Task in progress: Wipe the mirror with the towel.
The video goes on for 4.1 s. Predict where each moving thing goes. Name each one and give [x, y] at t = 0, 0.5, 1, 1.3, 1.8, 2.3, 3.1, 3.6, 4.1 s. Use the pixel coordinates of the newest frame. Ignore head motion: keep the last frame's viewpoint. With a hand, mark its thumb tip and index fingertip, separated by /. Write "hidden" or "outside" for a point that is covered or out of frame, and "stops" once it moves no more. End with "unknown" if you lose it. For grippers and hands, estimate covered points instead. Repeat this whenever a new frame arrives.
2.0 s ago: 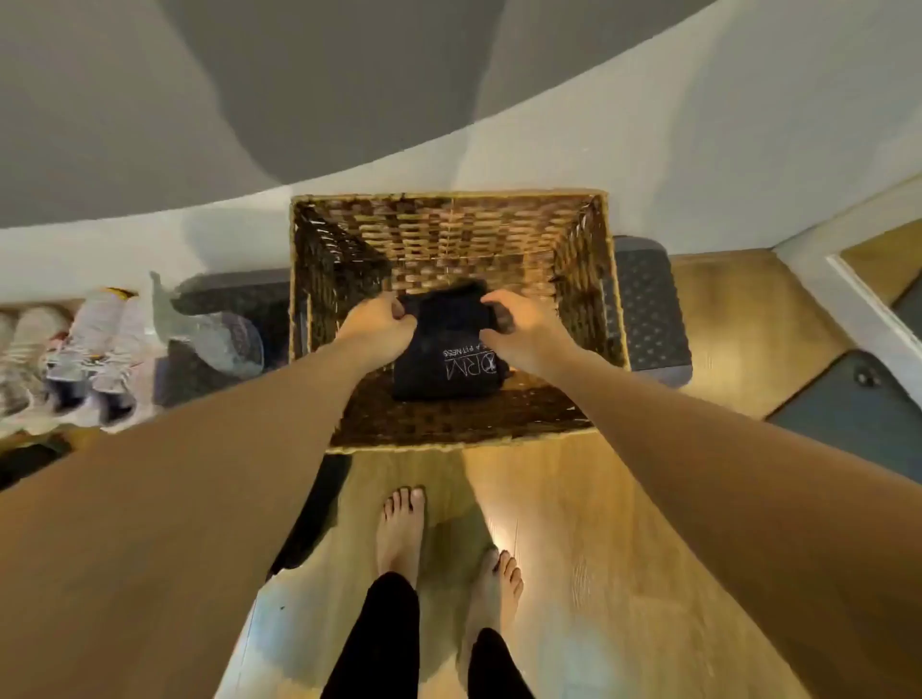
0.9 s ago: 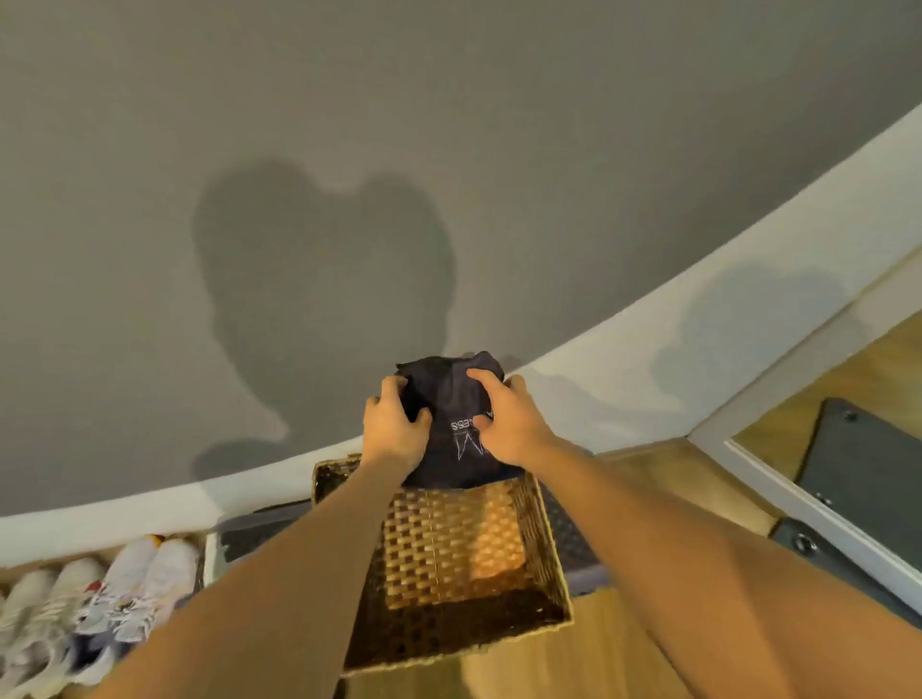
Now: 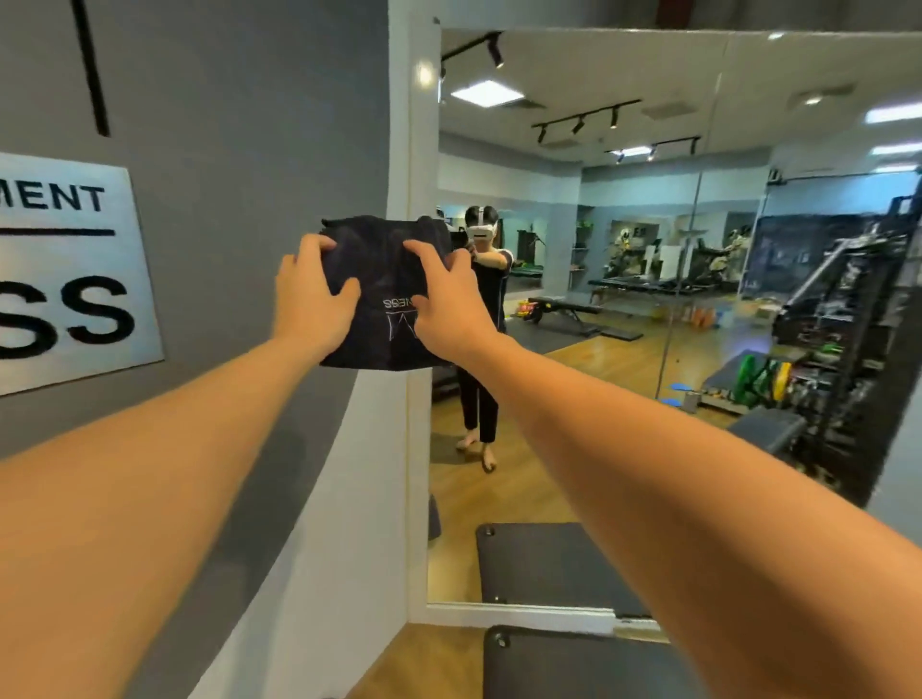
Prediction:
folded black towel: [386, 293] [545, 283] [489, 239] [467, 201] [463, 189] [462, 190] [462, 190] [464, 122] [466, 63]
left hand: [350, 278]/[333, 245] [528, 267]/[515, 239] [476, 230]/[467, 207] [454, 191]/[446, 170] [451, 179]/[447, 161] [455, 197]/[454, 167] [457, 191]/[455, 163] [459, 117]/[455, 88] [460, 52]/[458, 25]
right hand: [421, 303]/[410, 243] [574, 293]/[567, 244] [510, 251]/[506, 211] [482, 209]/[481, 175] [473, 198]/[478, 167] [463, 196]/[467, 163] [461, 195]/[464, 165] [465, 122]/[466, 90] [465, 61]/[466, 27]

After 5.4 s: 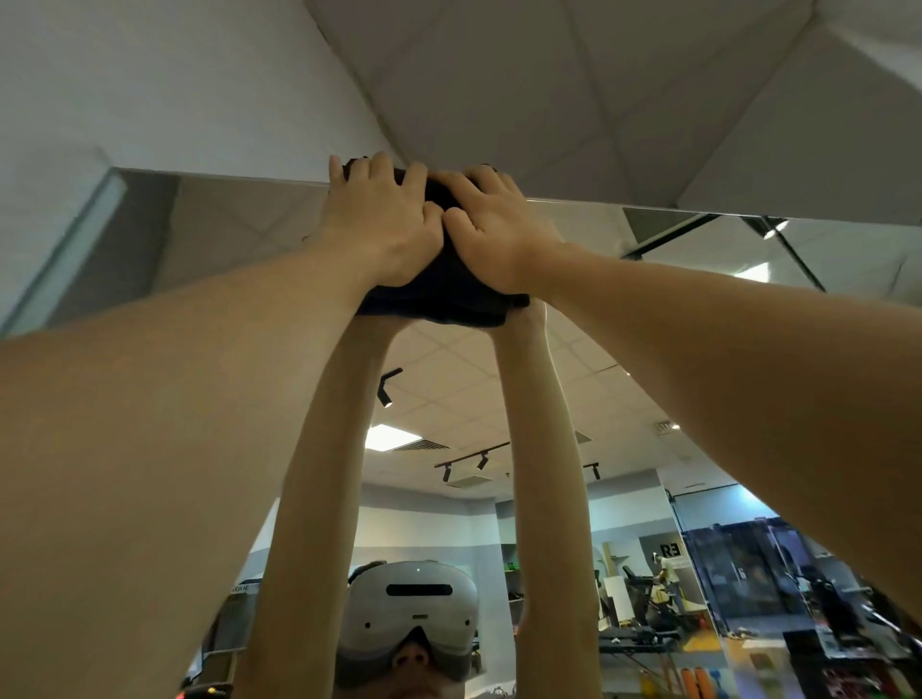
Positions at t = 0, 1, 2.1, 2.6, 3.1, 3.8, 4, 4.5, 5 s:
folded black towel: [435, 242] [741, 266] [744, 322] [587, 304] [402, 292] [157, 298] [142, 304] [110, 360] [96, 421]
left hand: [423, 206]/[408, 188] [758, 234]/[724, 203] [742, 298]/[711, 249] [586, 277]/[562, 230] [385, 262]/[373, 216] [111, 270]/[120, 219] [101, 276]/[113, 223] [58, 347]/[78, 275] [40, 417]/[55, 325]
right hand: [450, 207]/[433, 177] [784, 242]/[743, 211] [773, 307]/[737, 259] [612, 287]/[589, 239] [415, 269]/[407, 222] [142, 275]/[168, 225] [127, 278]/[163, 228] [73, 348]/[135, 283] [72, 421]/[132, 330]

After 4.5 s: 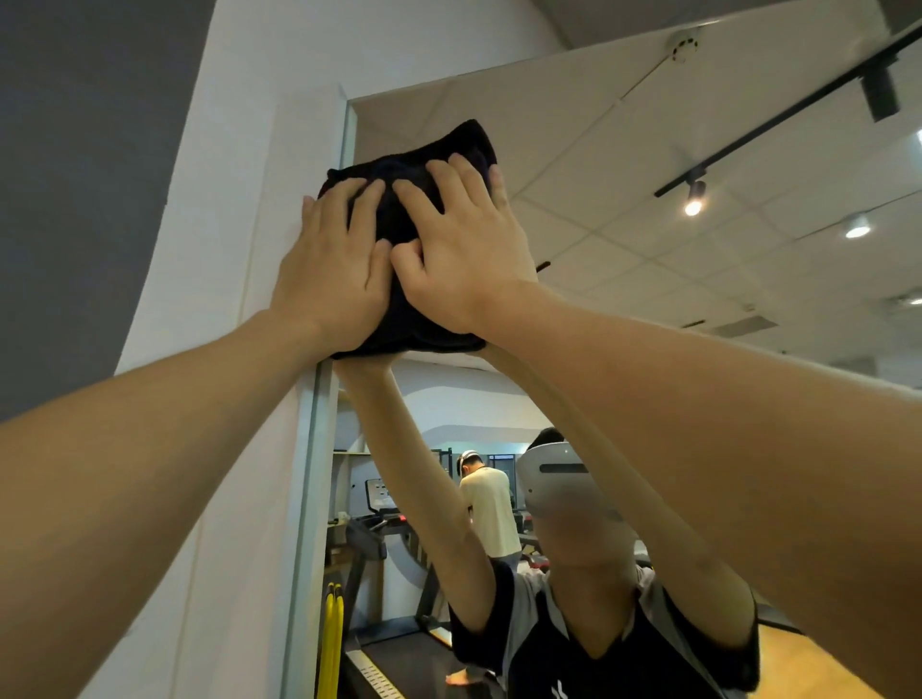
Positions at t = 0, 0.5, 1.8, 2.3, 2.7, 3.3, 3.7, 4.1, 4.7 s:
folded black towel: [406, 249] [413, 291] outside outside outside outside outside outside [580, 341]
left hand: [380, 243]/[372, 189] [389, 288]/[373, 227] outside/[901, 170] outside outside outside outside outside/[879, 242] [556, 341]/[535, 263]
right hand: [400, 238]/[407, 189] [409, 288]/[417, 225] outside outside outside outside outside outside [588, 349]/[588, 264]

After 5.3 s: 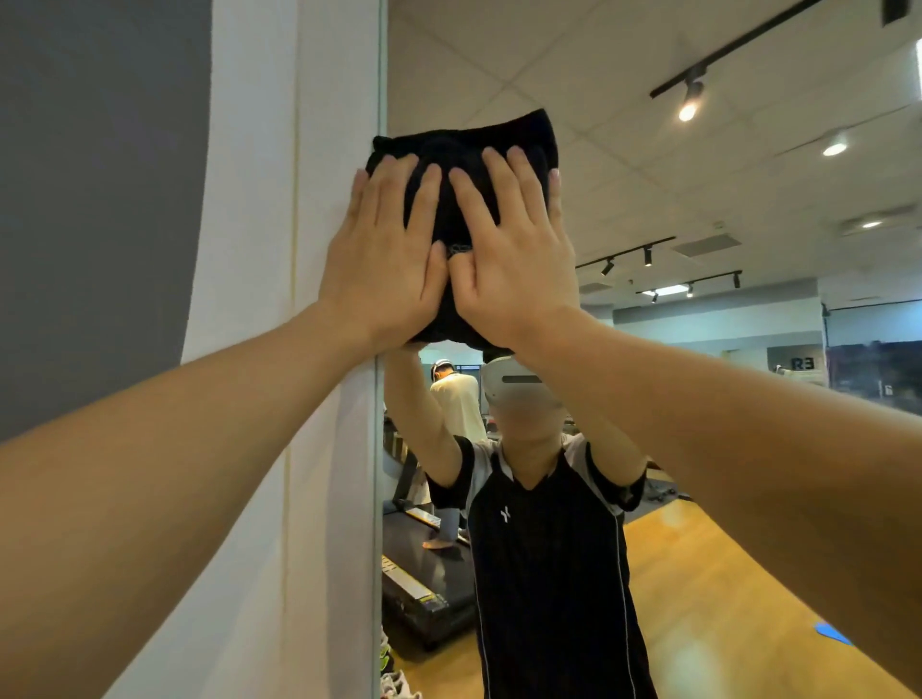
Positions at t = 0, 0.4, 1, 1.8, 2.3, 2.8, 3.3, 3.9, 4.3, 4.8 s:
folded black towel: [458, 238] [461, 303] [653, 392] [560, 453] [914, 353] [693, 350] outside outside outside outside
left hand: [433, 241]/[423, 170] [434, 318]/[422, 243] [652, 403]/[633, 313] [553, 472]/[520, 392] [913, 344]/[877, 255] [681, 360]/[648, 282] outside [918, 237]/[888, 166] outside outside
right hand: [456, 242]/[469, 174] [459, 319]/[473, 247] [677, 402]/[679, 319] [584, 468]/[577, 388] outside [719, 360]/[706, 286] outside outside outside outside

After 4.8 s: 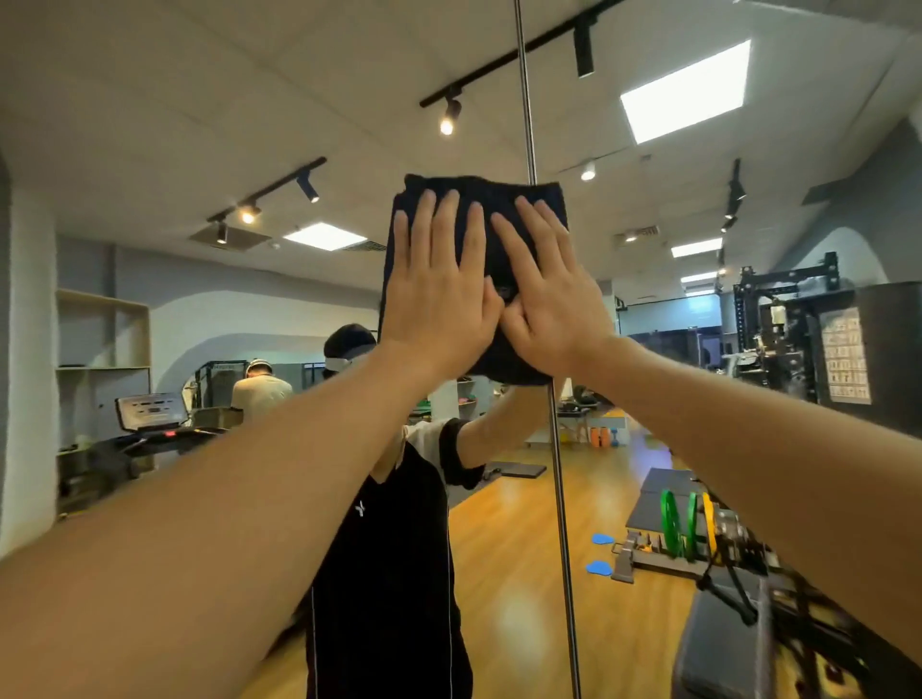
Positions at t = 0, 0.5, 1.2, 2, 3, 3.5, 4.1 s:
folded black towel: [478, 280] [483, 392] [356, 458] outside outside outside [83, 482]
left hand: [481, 277]/[463, 207] [485, 411]/[467, 336] [338, 484]/[335, 392] outside outside outside [32, 495]/[44, 404]
right hand: [501, 286]/[506, 218] [507, 413]/[508, 342] [352, 470]/[378, 389] outside outside outside [58, 493]/[106, 415]

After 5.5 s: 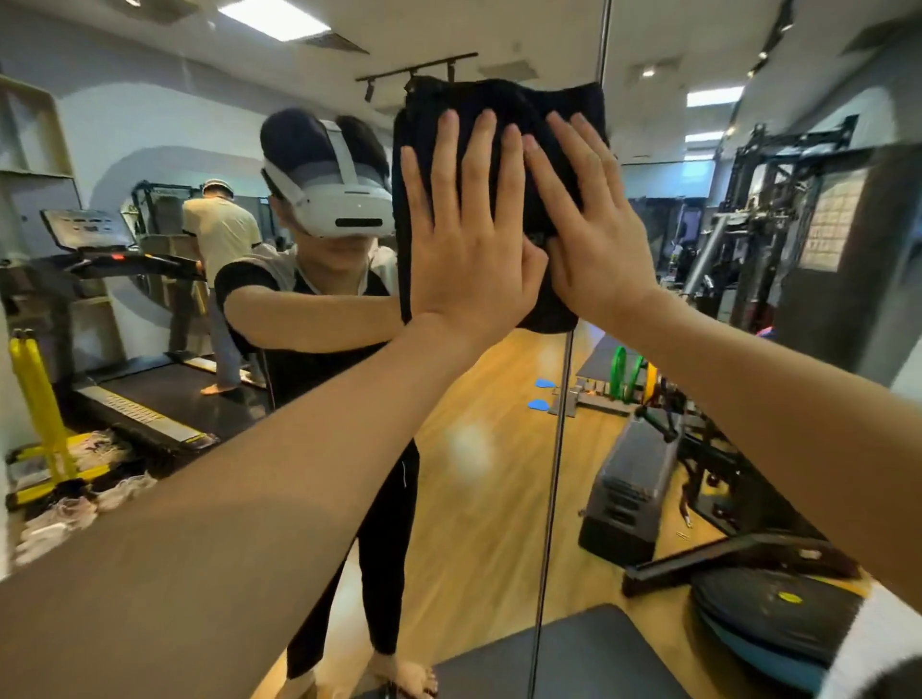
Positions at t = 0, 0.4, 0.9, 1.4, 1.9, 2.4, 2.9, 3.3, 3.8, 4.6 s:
folded black towel: [497, 206] [527, 377] [474, 407] [183, 434] outside outside outside [88, 632] [49, 511] [503, 456]
left hand: [518, 235]/[503, 143] [538, 403]/[529, 335] [474, 418]/[475, 366] [156, 450]/[153, 382] outside outside outside [90, 647]/[51, 585] [40, 542]/outside [523, 483]/[513, 412]
right hand: [532, 208]/[545, 148] [536, 401]/[556, 336] [478, 413]/[510, 364] [167, 446]/[213, 376] outside outside outside [110, 637]/[95, 576] [58, 524]/[46, 455] [532, 454]/[540, 400]

